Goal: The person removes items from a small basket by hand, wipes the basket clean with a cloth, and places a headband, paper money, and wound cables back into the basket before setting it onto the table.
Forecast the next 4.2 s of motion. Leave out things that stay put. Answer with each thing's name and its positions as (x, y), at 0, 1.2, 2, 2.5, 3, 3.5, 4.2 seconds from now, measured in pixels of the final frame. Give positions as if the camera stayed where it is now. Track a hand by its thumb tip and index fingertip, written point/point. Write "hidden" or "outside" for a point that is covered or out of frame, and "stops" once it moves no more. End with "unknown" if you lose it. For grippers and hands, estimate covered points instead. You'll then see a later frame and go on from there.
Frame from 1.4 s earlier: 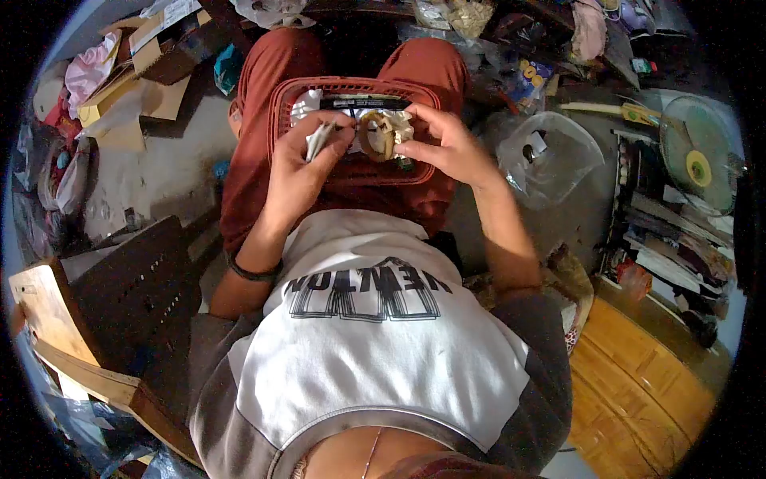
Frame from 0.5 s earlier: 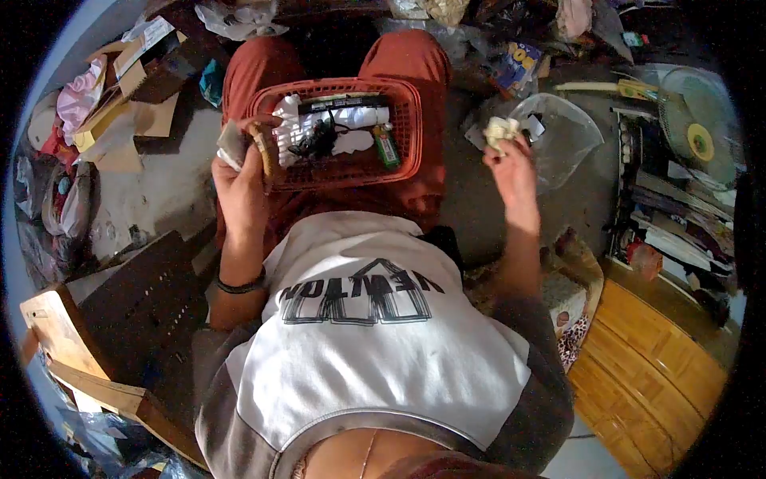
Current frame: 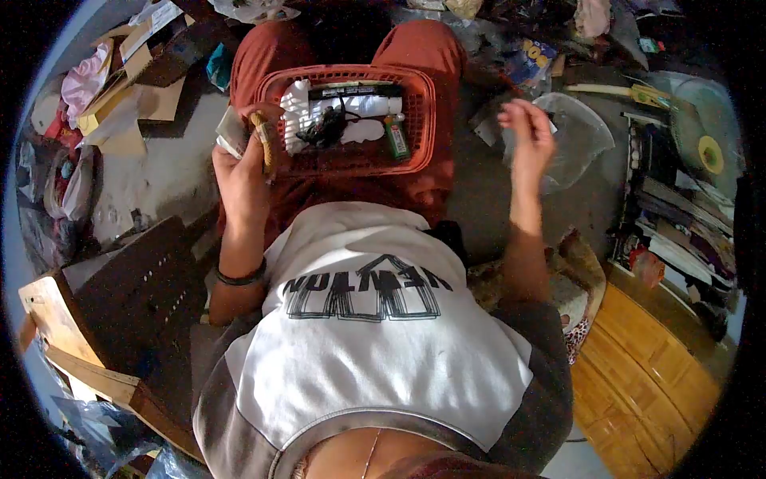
small white paper scrap: (363, 132) (502, 142) hidden hidden hidden hidden hidden
tan hair band: (263, 141) (284, 140) (274, 145) (270, 148) (279, 149) (266, 149) (315, 185)
small white and green ointment tube: (231, 132) (249, 130) (235, 140) (233, 144) (242, 144) (229, 145) (281, 156)
black flower hair clip: (323, 126) (323, 126) (323, 126) (323, 126) (323, 126) (316, 130) (338, 141)
green lighter: (396, 138) (396, 138) (391, 133) (373, 154) (383, 140) hidden hidden
left hand: (255, 119)/(263, 109) (279, 124)/(284, 114) (265, 139)/(269, 119) (262, 144)/(265, 122) (273, 147)/(278, 127) (259, 143)/(261, 119) (317, 173)/(313, 119)
right hand: (515, 109)/(515, 101) (511, 139)/(498, 126) (400, 146)/(404, 124) (397, 157)/(394, 148) (403, 148)/(401, 136) (341, 132)/(314, 114) (347, 166)/(340, 124)

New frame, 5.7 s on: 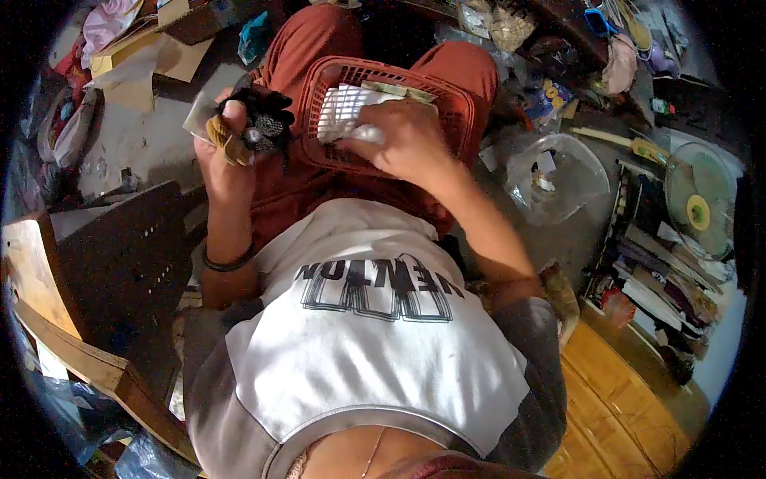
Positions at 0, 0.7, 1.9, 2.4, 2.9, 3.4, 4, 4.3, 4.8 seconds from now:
crumpled white tissue: (343, 117) (369, 110) (485, 128) (556, 194) (554, 167) stops
tan hair band: (227, 141) (237, 136) (245, 142) (267, 143) (280, 142) (265, 142) (302, 133) (308, 121) (390, 140)
small white and green ointment tube: (200, 117) (210, 116) (217, 119) (236, 108) (250, 116) (238, 120) (273, 112) (281, 104) (371, 109)
black flower hair clip: (263, 122) (275, 121) (279, 125) (286, 130) (310, 133) (297, 130) (331, 128) (334, 120) hidden
large white cosmetic tube: (375, 98) (375, 98) (375, 98) (375, 98) (375, 98) (350, 115) (375, 108) (363, 114) (493, 113)
left hand: (218, 100)/(250, 88) (235, 104)/(254, 92) (249, 108)/(251, 91) (242, 100)/(275, 98) (287, 111)/(281, 98) (276, 105)/(273, 96) (308, 103)/(303, 92) (306, 99)/(304, 87) (374, 128)/(366, 99)
right hand: (356, 132)/(358, 113) (376, 102)/(361, 90) (501, 100)/(475, 102) (577, 196)/(562, 182) (478, 126)/(475, 116) (369, 114)/(375, 102) (399, 117)/(398, 102) (387, 127)/(375, 103) (523, 110)/(484, 74)

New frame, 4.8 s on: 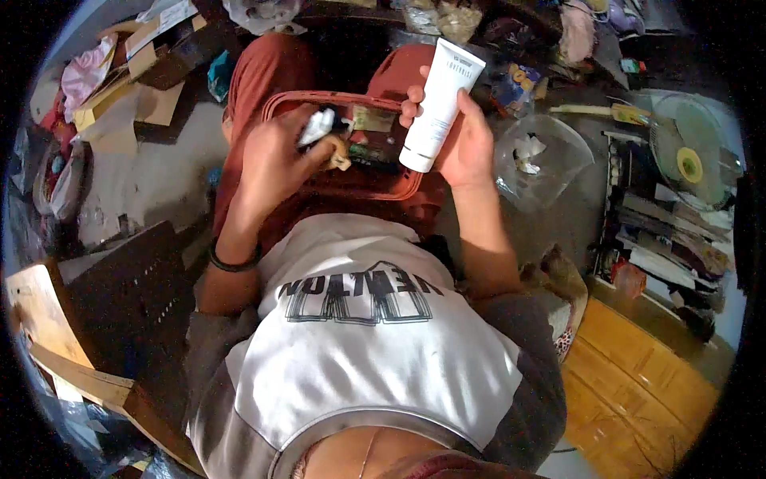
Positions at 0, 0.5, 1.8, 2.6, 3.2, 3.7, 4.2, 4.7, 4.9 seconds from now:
large white cosmetic tube: (440, 105) (418, 106) (403, 90) (429, 129) (404, 108) (402, 109) (400, 109) outside outside
left hand: (327, 144)/(316, 118) (400, 174)/(385, 110) (386, 159)/(380, 118) (426, 180)/(424, 162) (377, 129)/(401, 161) (378, 133)/(395, 164) (372, 132)/(393, 157) (291, 93)/(320, 117) (256, 112)/(247, 124)
right hand: (464, 96)/(421, 70) (437, 91)/(424, 64) (352, 145)/(360, 95) (522, 68)/(468, 75) (459, 61)/(406, 51) (445, 66)/(405, 53) (436, 67)/(403, 56) outside outside

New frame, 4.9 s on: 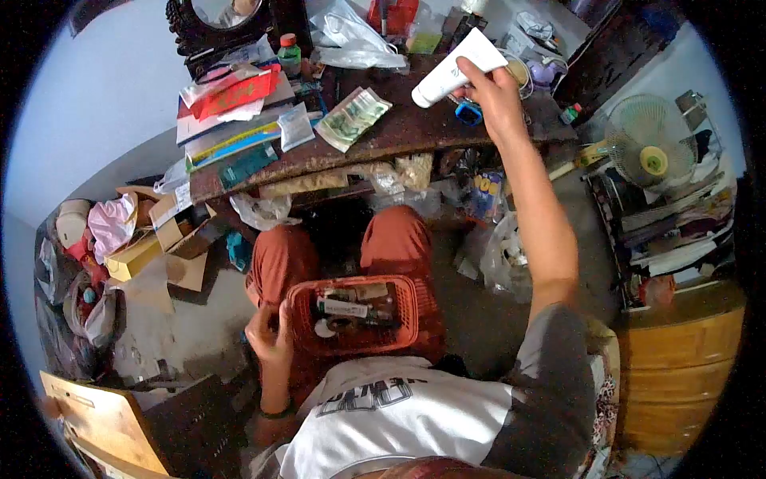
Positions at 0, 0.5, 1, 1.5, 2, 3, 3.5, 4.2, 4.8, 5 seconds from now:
tan hair band: (341, 325) (341, 325) (341, 325) (341, 325) (341, 325) (442, 292) (434, 306) (350, 322) (364, 306) (364, 306)
small white and green ointment tube: (343, 309) (343, 309) (343, 309) (343, 309) hidden hidden (445, 254) (385, 282) (347, 299) (350, 285)
black flower hair clip: hidden hidden hidden hidden hidden (442, 260) (435, 275) (349, 301) (355, 295) (357, 293)
large white cosmetic tube: (458, 68) (434, 35) (409, 28) hidden hidden hidden hidden hidden hidden hidden
left hand: (283, 303)/(279, 311) (300, 303)/(272, 290) (299, 296)/(289, 294) (298, 297)/(294, 289) (300, 301)/(295, 292) (293, 293)/(294, 284) (296, 292)/(297, 283) (295, 295)/(293, 287) (301, 311)/(284, 301) (304, 306)/(292, 300)
right hand: (462, 64)/(460, 60) (429, 27)/(438, 28) (412, 17)/(415, 15) (427, 27)/(428, 30) (339, 316)/(327, 298) (432, 280)/(435, 246) (425, 296)/(422, 264) (356, 316)/(344, 291) (369, 303)/(352, 284) (334, 347)/(329, 330)

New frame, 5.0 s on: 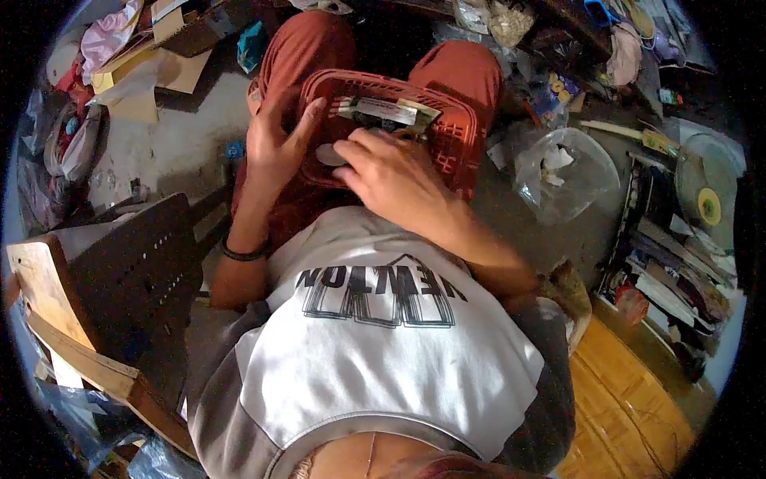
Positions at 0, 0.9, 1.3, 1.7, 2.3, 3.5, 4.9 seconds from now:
red plastic basket: (385, 135) (380, 135) (376, 133) (387, 120) (380, 123) (386, 118) (389, 121)
tan hair band: (401, 136) (401, 136) (401, 136) (401, 136) (389, 140) hidden outside
small white and green ointment tube: (384, 111) (384, 111) (384, 111) (384, 111) hidden (388, 91) outside
round white lid: (330, 154) (335, 146) (565, 152) hidden hidden hidden hidden
folded yellow-green banknote: (419, 113) hidden hidden hidden hidden hidden (577, 16)
left hand: (320, 108)/(305, 98) (326, 103)/(319, 89) (311, 105)/(307, 89) (311, 87)/(309, 76) (317, 99)/(307, 104) (327, 93)/(317, 98) (322, 92)/(314, 96)
right hand: (344, 176)/(345, 150) (348, 148)/(340, 133) (578, 159)/(581, 149) (590, 151)/(600, 141) (387, 134)/(397, 105) (410, 108)/(410, 91) outside

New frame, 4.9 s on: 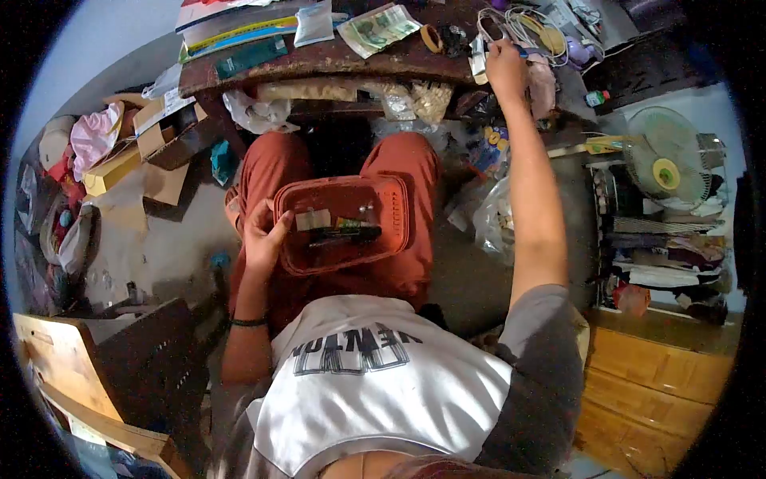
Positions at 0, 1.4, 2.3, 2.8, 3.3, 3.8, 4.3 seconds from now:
green lighter: (351, 224) hidden (374, 238) (360, 208) (358, 208) (340, 211) (344, 201)
black marker: (345, 235) (345, 235) (370, 210) (390, 208) (390, 215) (414, 207) (420, 209)
pink lighter: hidden hidden (351, 200) (380, 173) (382, 181) (408, 175) (412, 175)
left hand: (287, 210)/(281, 214) (291, 211)/(286, 215) (291, 208)/(285, 215) (290, 209)/(284, 210) (354, 228)/(340, 208) (346, 227)/(341, 216) (342, 224)/(347, 199)
right hand: (489, 42)/(492, 45) (350, 236)/(348, 218) (351, 223)/(339, 214) (378, 177)/(364, 178) (377, 185)/(357, 181) (411, 171)/(385, 168) (398, 188)/(386, 171)

